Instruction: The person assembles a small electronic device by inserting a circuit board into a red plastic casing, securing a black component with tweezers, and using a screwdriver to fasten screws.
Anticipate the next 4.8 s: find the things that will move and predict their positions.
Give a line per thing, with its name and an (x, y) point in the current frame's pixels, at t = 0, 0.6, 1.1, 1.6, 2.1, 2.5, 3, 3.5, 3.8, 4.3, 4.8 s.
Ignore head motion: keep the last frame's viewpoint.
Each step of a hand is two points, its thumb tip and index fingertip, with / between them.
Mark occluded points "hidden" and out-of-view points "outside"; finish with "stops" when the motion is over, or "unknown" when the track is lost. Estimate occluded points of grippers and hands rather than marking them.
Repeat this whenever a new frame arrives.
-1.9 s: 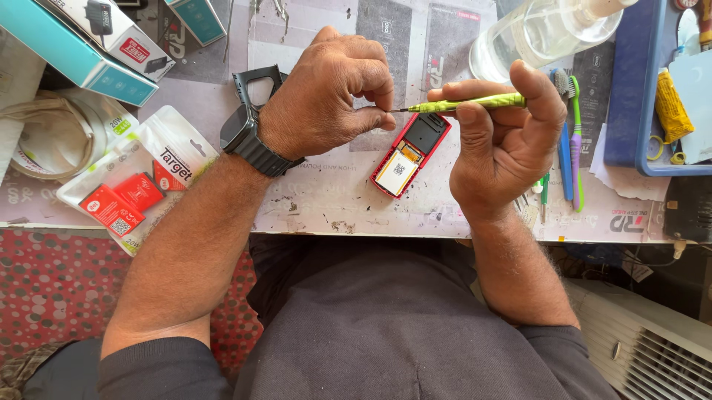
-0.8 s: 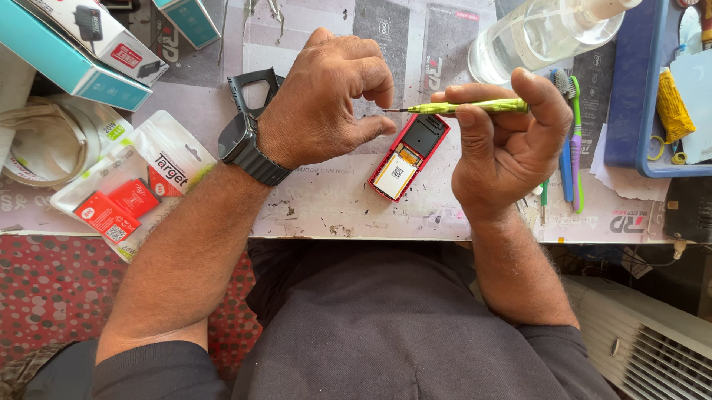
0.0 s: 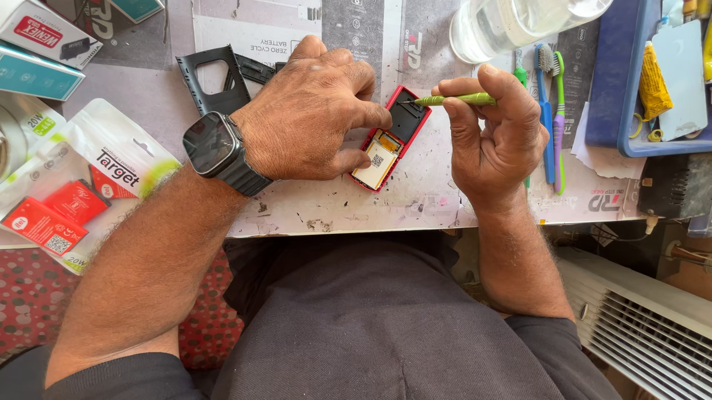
green precision screwdriver: (454, 100) (451, 100) (438, 90) (437, 88) (436, 89) (432, 89) (434, 88) (434, 88) (435, 87) (435, 94) (435, 93)
right hand: (447, 105)/(488, 71) (443, 103)/(484, 68) (428, 92)/(457, 49) (426, 84)/(447, 50) (433, 84)/(448, 50) (419, 81)/(438, 44) (418, 85)/(438, 45) (422, 80)/(440, 46) (421, 82)/(441, 43) (424, 87)/(444, 52) (425, 83)/(446, 49)

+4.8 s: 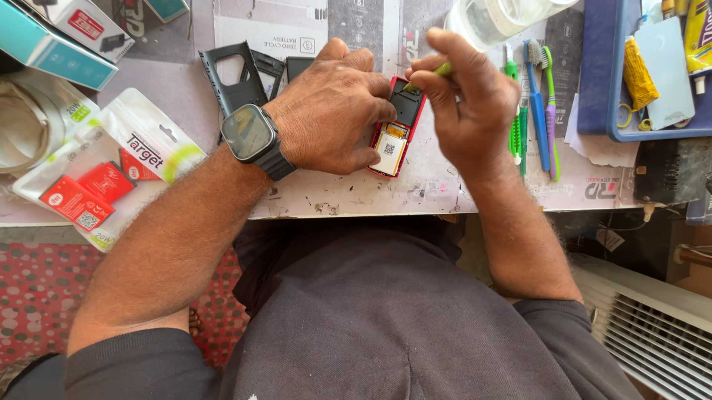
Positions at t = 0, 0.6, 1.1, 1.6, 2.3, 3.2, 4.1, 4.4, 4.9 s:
green precision screwdriver: (429, 77) (385, 68) (393, 59) (461, 49) (447, 60) (460, 68) (458, 77) (464, 106) (444, 110)
left hand: (374, 157)/(390, 117) outside/(301, 7) (330, 28)/(338, 19) (379, 104)/(384, 85) (380, 92)/(366, 90) (388, 99)/(366, 88) (389, 108)/(375, 79) (373, 131)/(389, 98) (378, 143)/(387, 111)
right hand: (420, 69)/(438, 34) (375, 60)/(386, 24) (384, 52)/(400, 14) (461, 48)/outside (447, 59)/(487, 8) (460, 68)/(505, 19) (459, 83)/(508, 32) (455, 107)/(490, 71) (428, 111)/(451, 79)

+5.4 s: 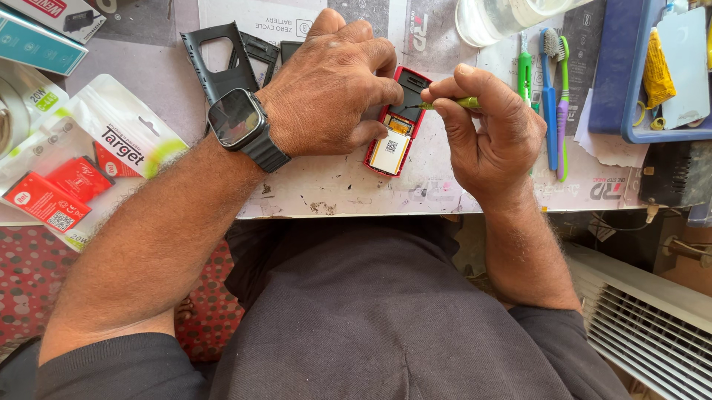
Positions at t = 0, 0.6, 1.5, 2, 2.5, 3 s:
green precision screwdriver: (454, 103) (458, 102) (447, 98) (440, 96) stops
left hand: (383, 136)/(396, 103) (382, 135)/(396, 104) (388, 122)/(397, 101) (386, 116)/(398, 102) stops
right hand: (437, 103)/(463, 68) (444, 100)/(478, 63) (437, 100)/(465, 57) (432, 96)/(453, 57) (423, 96)/(445, 61) (427, 94)/(445, 58)

